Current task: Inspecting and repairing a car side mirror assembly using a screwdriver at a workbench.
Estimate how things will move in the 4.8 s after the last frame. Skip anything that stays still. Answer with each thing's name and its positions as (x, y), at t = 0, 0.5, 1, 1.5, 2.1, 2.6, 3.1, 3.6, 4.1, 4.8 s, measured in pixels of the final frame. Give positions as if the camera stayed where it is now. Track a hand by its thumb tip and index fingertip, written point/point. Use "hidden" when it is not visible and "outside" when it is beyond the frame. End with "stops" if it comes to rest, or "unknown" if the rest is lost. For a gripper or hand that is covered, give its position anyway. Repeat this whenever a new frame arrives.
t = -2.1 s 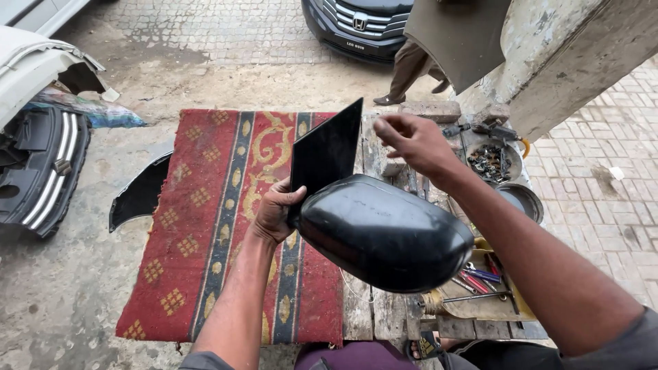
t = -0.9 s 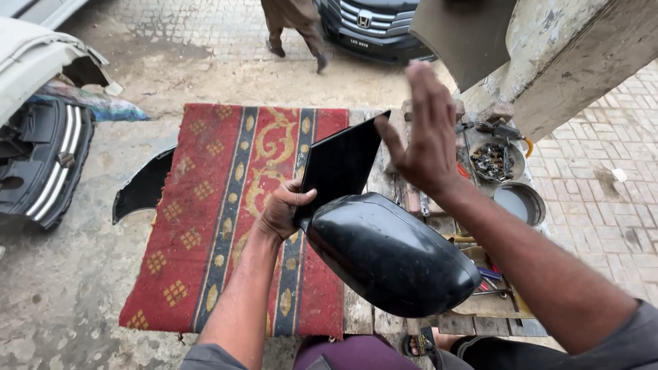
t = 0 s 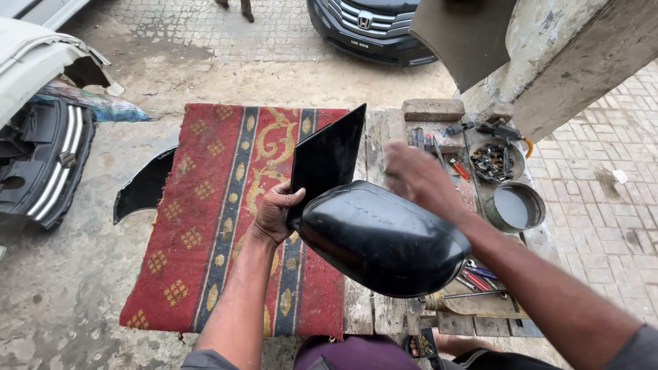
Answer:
black car side mirror assembly: (365, 221) (374, 228) (357, 206) (348, 202) (348, 197) (352, 200) (354, 205) (357, 205) (364, 221) (350, 209)
left hand: (308, 192)/(312, 181) (330, 195)/(333, 175) (313, 174)/(345, 175) (304, 171)/(321, 171) (301, 172)/(318, 175) (302, 167)/(319, 170) (304, 170)/(325, 173) (307, 174)/(324, 175) (314, 176)/(332, 176) (310, 179)/(323, 179)
right hand: (385, 184)/(382, 157) (381, 137)/(374, 147) (387, 118)/(383, 128) (391, 108)/(418, 89) (367, 199)/(351, 167) (369, 176)/(356, 119) (373, 203)/(335, 180) (397, 169)/(387, 131) (362, 192)/(332, 171) (417, 158)/(407, 115)

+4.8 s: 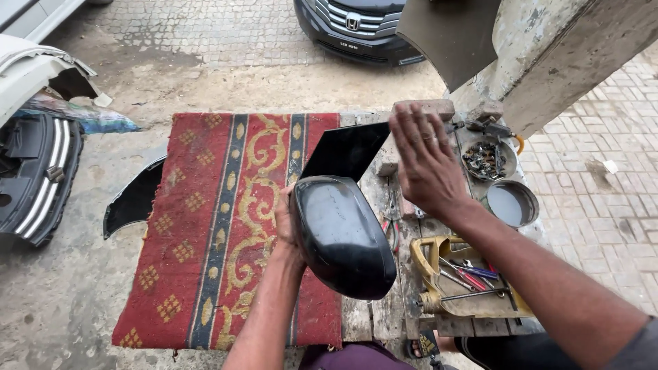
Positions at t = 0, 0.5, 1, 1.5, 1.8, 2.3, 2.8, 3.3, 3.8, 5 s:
black car side mirror assembly: (341, 213) (341, 208) (335, 210) (338, 210) (320, 207) (321, 203) (308, 212) (327, 199) (335, 199) (336, 206)
long wooden-handled screwdriver: (436, 173) (436, 173) (436, 173) (436, 173) (436, 173) (436, 173) (451, 169) (465, 129) (458, 122) (423, 137)
left hand: (300, 184)/(313, 184) (295, 181)/(312, 186) (294, 182)/(305, 191) (293, 178)/(308, 180) (296, 184)/(312, 184) (290, 190)/(309, 187) (283, 199)/(305, 194) (278, 178)/(299, 175) (284, 176)/(300, 180) (288, 178)/(302, 186)
right hand: (407, 159)/(395, 116) (372, 225)/(360, 214) (395, 162)/(395, 151) (401, 178)/(395, 171) (407, 191)/(400, 185) (429, 203)/(430, 199) (443, 221)/(456, 211) (443, 199)/(449, 190) (440, 196)/(433, 175) (445, 185)/(431, 164)

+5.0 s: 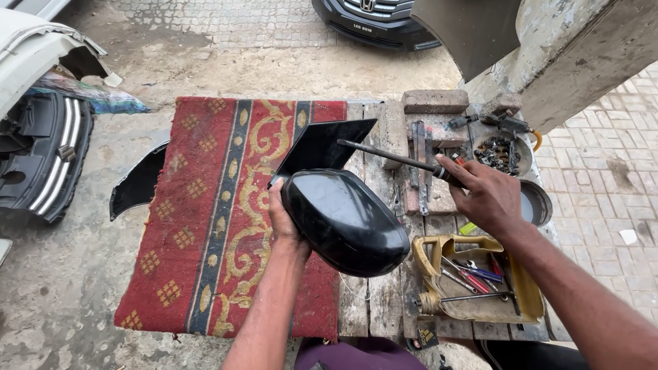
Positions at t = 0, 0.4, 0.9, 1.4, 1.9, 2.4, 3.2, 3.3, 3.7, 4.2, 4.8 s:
long wooden-handled screwdriver: (413, 163) (409, 167) (414, 177) (415, 183) (413, 189) (412, 183) (402, 191) (399, 196) (400, 195) (411, 185) (410, 184)
right hand: (455, 184)/(441, 162) (452, 186)/(438, 164) (448, 197)/(439, 172) (448, 200)/(440, 176) (446, 205)/(436, 180) (443, 205)/(438, 181) (432, 216)/(428, 190) (432, 219)/(424, 195) (431, 217)/(423, 192) (438, 213)/(435, 186) (445, 212)/(438, 186)

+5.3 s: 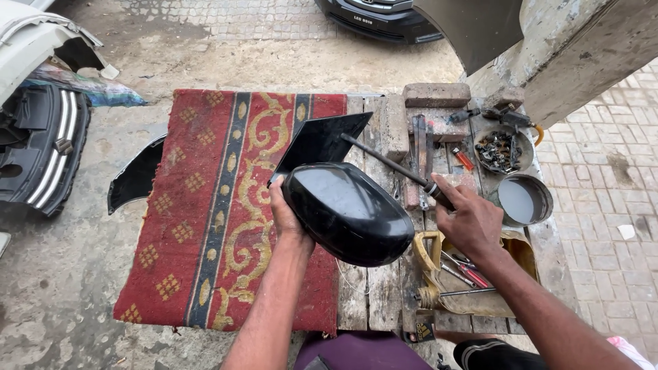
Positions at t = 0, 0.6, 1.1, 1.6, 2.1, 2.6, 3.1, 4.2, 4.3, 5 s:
black car side mirror assembly: (338, 195) (336, 196) (336, 196) (337, 196) (339, 195) (338, 200) (333, 203) (349, 183) (350, 181) (351, 190)
long wooden-handled screwdriver: (408, 176) (406, 175) (405, 177) (408, 173) (411, 170) (451, 166) (445, 171) (443, 152) stops
left hand: (285, 171)/(302, 178) (283, 170)/(300, 178) (282, 172)/(298, 180) (283, 173)/(300, 180) (283, 174)/(300, 180) (287, 176)/(302, 181) (285, 177)/(299, 184) (294, 185)/(299, 192) (300, 187)/(301, 193) (302, 202)/(301, 203)
right hand: (443, 206)/(436, 180) (441, 205)/(434, 178) (438, 205)/(432, 180) (437, 205)/(433, 179) (440, 202)/(437, 176) (449, 200)/(461, 184) (443, 208)/(449, 201) (399, 210)/(425, 163) (403, 214)/(427, 162) (402, 242)/(428, 173)

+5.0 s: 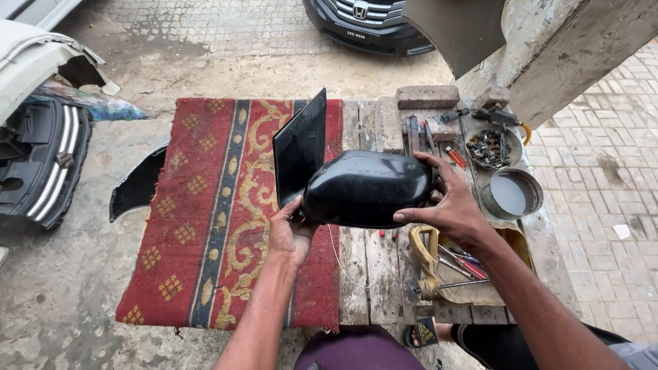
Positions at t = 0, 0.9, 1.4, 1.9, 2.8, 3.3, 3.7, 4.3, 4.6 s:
black car side mirror assembly: (347, 181) (325, 188) (323, 200) (316, 192) stops
long wooden-handled screwdriver: (432, 144) (432, 144) (439, 167) (444, 167) (385, 187) (383, 180) (383, 181) (388, 184) (391, 188)
left hand: (301, 196)/(300, 197) (274, 184)/(313, 177) (280, 186)/(310, 183) (283, 177)/(310, 176) (277, 174)/(304, 176) stops
right hand: (397, 225)/(419, 161) (377, 232)/(372, 193) (434, 195)/(444, 191) (447, 193)/(451, 193) (407, 209)/(407, 184) (403, 206)/(402, 184) (400, 205)/(400, 184) (409, 208)/(408, 188) (410, 211)/(408, 188)

